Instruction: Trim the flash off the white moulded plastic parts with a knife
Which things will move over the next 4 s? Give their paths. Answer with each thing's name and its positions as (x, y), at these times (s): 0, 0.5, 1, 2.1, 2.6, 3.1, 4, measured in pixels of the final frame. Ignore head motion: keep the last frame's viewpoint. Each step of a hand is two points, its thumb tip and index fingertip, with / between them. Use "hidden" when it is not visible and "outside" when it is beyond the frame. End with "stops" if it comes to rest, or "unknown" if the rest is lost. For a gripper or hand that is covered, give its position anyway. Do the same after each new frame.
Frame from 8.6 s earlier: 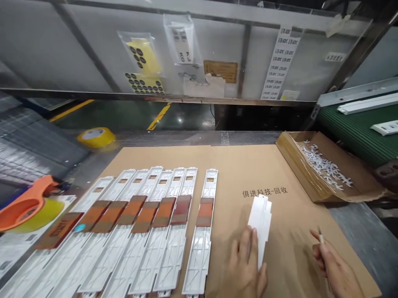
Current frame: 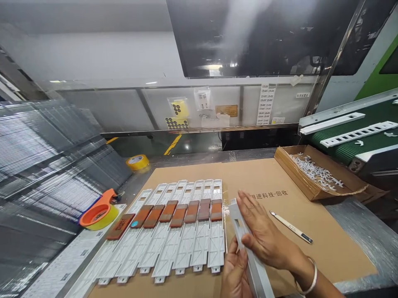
white plastic panel with one square hole: (251, 255) (236, 255) (234, 268) (224, 269) (214, 285) outside outside
left hand: (243, 248)/(238, 231) (212, 228)/(210, 221) (209, 230)/(203, 224) (195, 235)/(187, 229) (146, 293)/(154, 251) outside/(147, 288) outside/(158, 285)

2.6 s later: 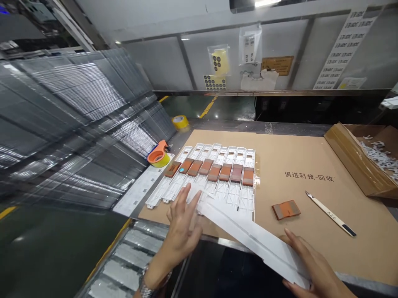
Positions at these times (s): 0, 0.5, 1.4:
white plastic panel with one square hole: (249, 235) (233, 247) (228, 246)
left hand: (196, 220)/(201, 194) (184, 232)/(198, 217) (190, 231)/(205, 218)
right hand: (291, 278)/(290, 234) (282, 290)/(264, 240) (245, 252)/(256, 256)

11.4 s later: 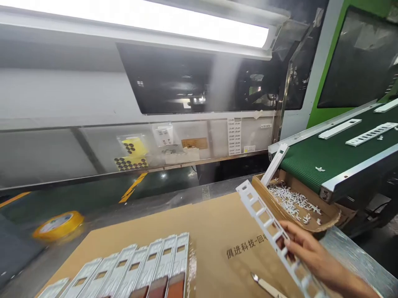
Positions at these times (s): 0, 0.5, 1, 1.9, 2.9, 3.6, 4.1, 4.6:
white ladder-like plastic frame: (280, 242) outside outside outside outside outside outside outside

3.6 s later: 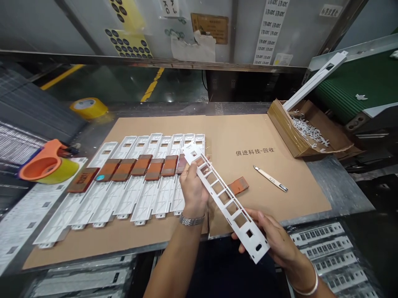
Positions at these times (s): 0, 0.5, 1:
right hand: (255, 209)/(234, 210) (247, 224)/(237, 209) (260, 244)/(245, 211)

